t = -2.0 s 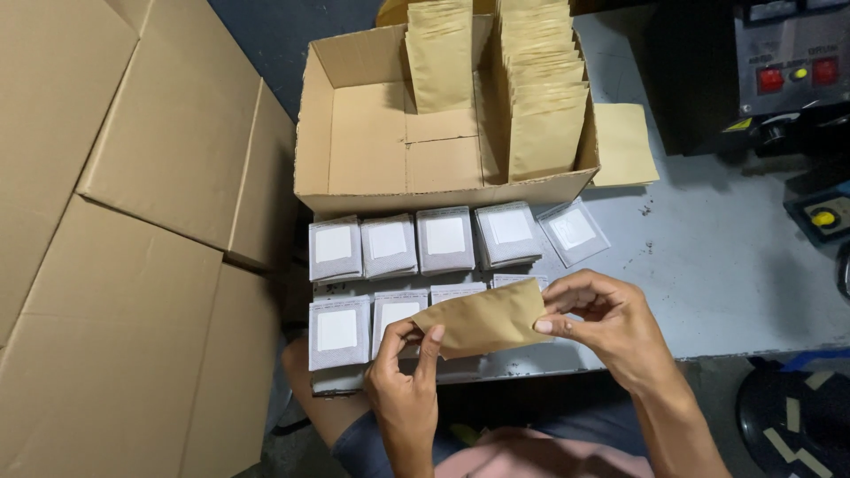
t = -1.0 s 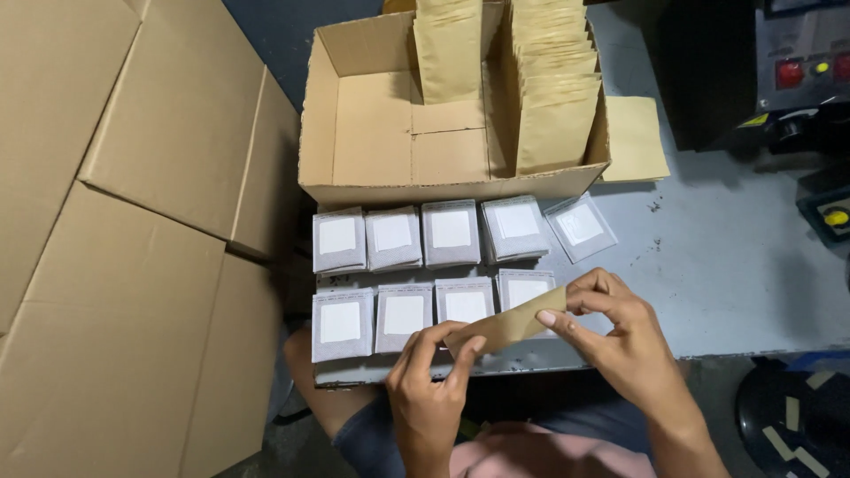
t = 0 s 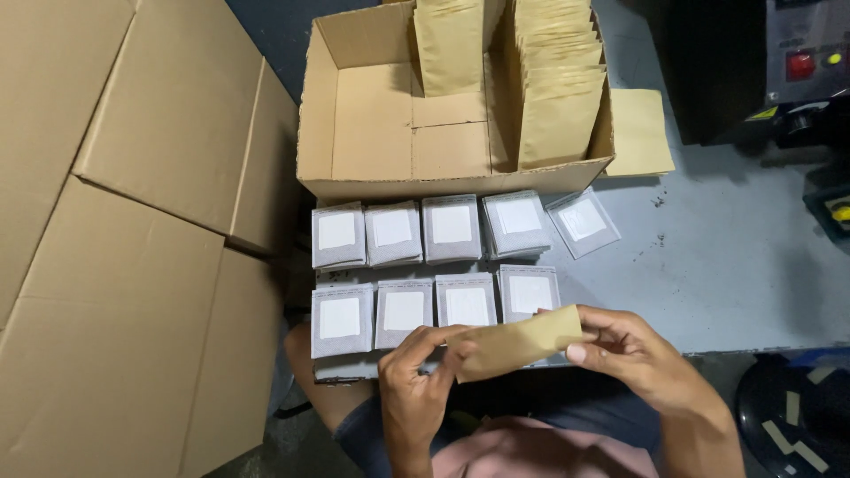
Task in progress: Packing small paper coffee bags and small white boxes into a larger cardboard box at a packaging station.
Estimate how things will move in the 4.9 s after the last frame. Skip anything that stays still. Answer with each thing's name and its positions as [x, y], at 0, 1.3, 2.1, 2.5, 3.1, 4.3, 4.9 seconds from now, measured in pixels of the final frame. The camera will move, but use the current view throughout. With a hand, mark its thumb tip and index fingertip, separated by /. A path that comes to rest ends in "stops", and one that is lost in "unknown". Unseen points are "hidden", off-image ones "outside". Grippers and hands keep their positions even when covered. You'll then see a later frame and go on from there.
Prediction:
brown kraft paper pouch: [515, 343] [526, 329] [529, 301] [473, 297] [437, 294] [448, 295] [447, 279]
white drip coffee sachet: [583, 222] [583, 222] [583, 222] [583, 222] [581, 222] [594, 231] [559, 298]
left hand: [471, 349]/[469, 335] [479, 352]/[468, 304] [450, 319]/[437, 263] [488, 320]/[426, 246] [443, 305]/[391, 257] [453, 302]/[402, 256] [442, 278]/[406, 255]
right hand: [567, 350]/[534, 328] [591, 316]/[544, 321] [572, 359]/[550, 301] [485, 395]/[483, 315] [596, 236]/[623, 214] [585, 250]/[613, 228] [562, 307]/[576, 291]

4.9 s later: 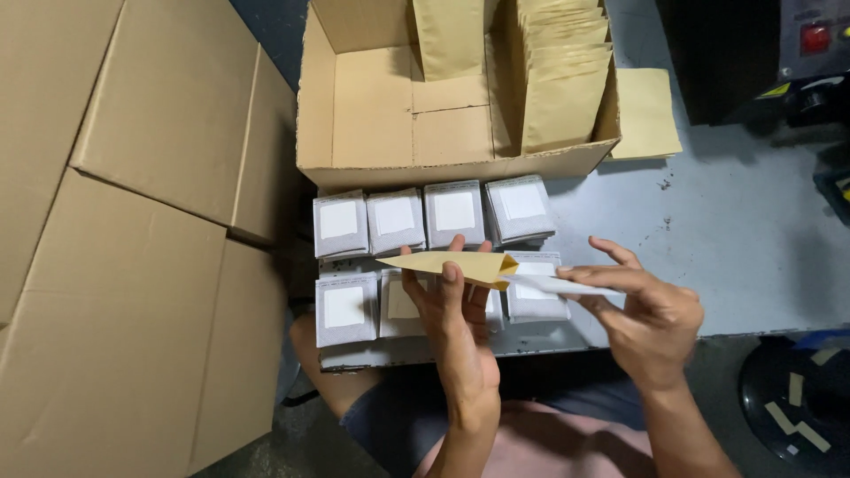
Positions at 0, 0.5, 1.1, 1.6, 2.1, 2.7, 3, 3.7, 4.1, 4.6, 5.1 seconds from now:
brown kraft paper pouch: [449, 268] [449, 272] [461, 275] [455, 274] [488, 278] [552, 266] [534, 305] [535, 315] [521, 280] [505, 284] [486, 277]
white drip coffee sachet: [563, 285] [544, 286] [539, 290] [524, 284] hidden hidden hidden hidden hidden hidden hidden
left hand: [445, 267]/[408, 244] [469, 279]/[391, 257] [481, 284]/[408, 256] [473, 282]/[408, 257] [501, 293]/[435, 257] [491, 291]/[488, 290] [483, 297]/[483, 326] [470, 303]/[477, 336] [461, 314]/[473, 307] [464, 287]/[468, 323] [444, 290]/[464, 313]
right hand: [567, 294]/[580, 278] [552, 300]/[553, 287] [543, 295]/[549, 287] [541, 300]/[550, 276] [540, 301]/[550, 259] [617, 250]/[635, 211] [598, 264]/[589, 311] [597, 266]/[597, 313] [569, 287]/[572, 301] [550, 273]/[574, 305] [540, 298]/[560, 318]

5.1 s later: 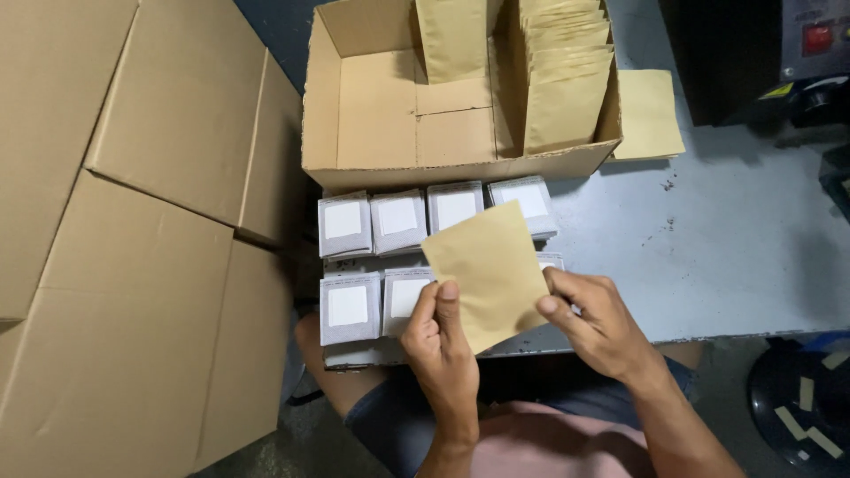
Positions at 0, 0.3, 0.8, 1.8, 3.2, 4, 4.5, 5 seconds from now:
brown kraft paper pouch: [489, 276] [485, 274] [521, 244] [461, 30] [449, 59] [450, 39] stops
brown kraft paper pouch: [648, 114] [648, 114] [648, 114] [648, 114] [648, 114] [648, 114] [662, 110] [708, 116]
left hand: [447, 288]/[466, 312] [440, 286]/[458, 312] [509, 308]/[501, 283] [396, 20]/[393, 3] [403, 36]/[392, 12] [415, 97]/[402, 64] [410, 225]/[396, 196] [426, 303]/[414, 266]
right hand: [541, 296]/[562, 317] [534, 298]/[524, 319] [549, 226]/[561, 257] [467, 9]/outside outside [673, 108]/[683, 104] [664, 139]/[694, 132] [722, 141]/[731, 134]

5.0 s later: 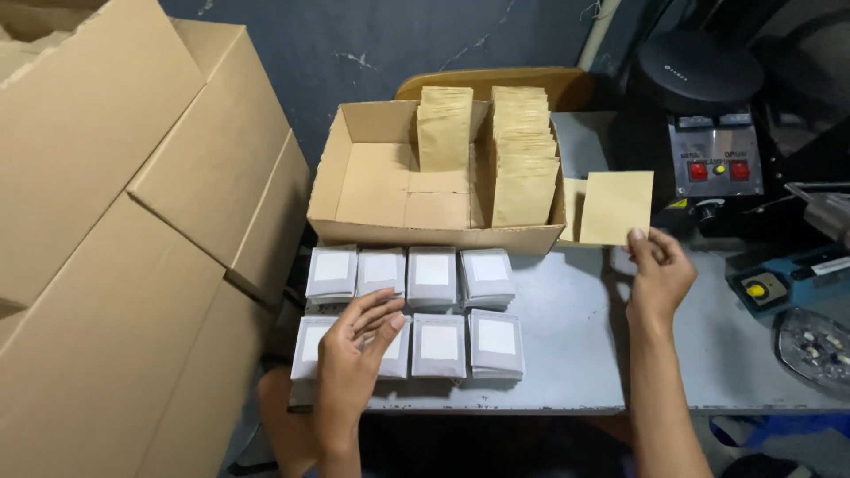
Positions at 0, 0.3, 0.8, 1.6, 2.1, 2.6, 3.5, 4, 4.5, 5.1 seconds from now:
brown kraft paper pouch: [616, 207] [565, 264] [470, 373] [470, 419] [491, 453] [475, 400] [475, 388] [484, 389] [487, 392] [504, 404]
left hand: [401, 318]/[395, 292] [428, 362]/[423, 331] [428, 385]/[418, 356] [436, 431]/[430, 393] [433, 434]/[467, 408] [425, 411]/[389, 371] [445, 398]/[439, 390] [454, 398]/[447, 392] [456, 401]/[448, 404] [465, 407]/[464, 395]
right hand: [635, 231]/[642, 228] [602, 299]/[606, 292] [537, 390]/[538, 342] [536, 400]/[544, 389] [514, 436]/[531, 435] [556, 386]/[545, 367] [525, 392]/[534, 375] [534, 392]/[546, 383] [525, 390]/[535, 389] [547, 403]/[544, 394]

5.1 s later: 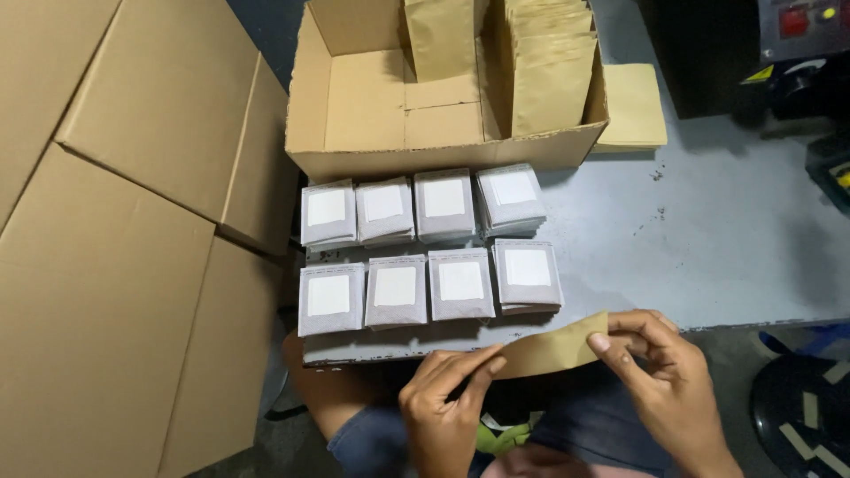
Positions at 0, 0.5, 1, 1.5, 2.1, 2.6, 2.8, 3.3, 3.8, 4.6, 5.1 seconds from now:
brown kraft paper pouch: [549, 349] [535, 348] [522, 357] [544, 349] [550, 366] [572, 373] [558, 371] [448, 358] [410, 323] [424, 319] [433, 319]
left hand: [500, 358]/[498, 344] [514, 360]/[485, 347] [459, 348]/[461, 343] [478, 356]/[464, 343] [474, 356]/[481, 352] [501, 382]/[495, 361] [471, 360]/[467, 343] [472, 388]/[383, 306] [433, 339]/[352, 288] [450, 334]/[367, 282] [461, 335]/[375, 279]
right hand: [599, 341]/[594, 330] [584, 357]/[577, 345] [583, 360]/[553, 336] [604, 372]/[573, 343] [607, 360]/[639, 391] [625, 385]/[662, 402] [594, 420]/[568, 402] [487, 443]/[472, 369] [557, 291]/[570, 279] [548, 291]/[564, 250] [535, 286]/[556, 272]

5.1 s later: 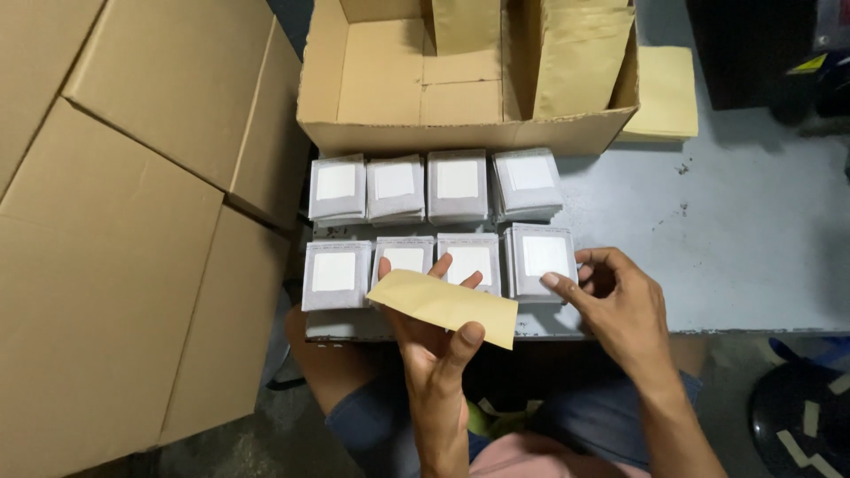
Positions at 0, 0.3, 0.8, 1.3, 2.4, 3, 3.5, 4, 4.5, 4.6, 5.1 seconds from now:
brown kraft paper pouch: [444, 307] [442, 304] [455, 271] [465, 281] [545, 277] [604, 296] [564, 328] [552, 319] [605, 280] [649, 253] [621, 91]
white drip coffee sachet: [545, 260] [561, 264] [602, 291] [569, 297] hidden hidden hidden hidden hidden hidden hidden
left hand: [473, 325]/[384, 261] [474, 324]/[386, 260] [464, 275]/[398, 244] [486, 285]/[411, 247] [481, 301]/[459, 272] [536, 328]/[530, 323] [494, 324]/[507, 350] [470, 327]/[499, 329] [582, 343]/[562, 336] [559, 338]/[548, 316] [474, 195]/[463, 155]
right hand: [550, 277]/[572, 264] [560, 280]/[595, 267] [603, 300]/[629, 290] [576, 307]/[587, 303] [593, 311]/[615, 279] [675, 266]/[656, 314] [640, 290]/[623, 334] [591, 333]/[591, 324] [648, 277]/[644, 281] [695, 256]/[690, 237] [649, 90]/[699, 54]

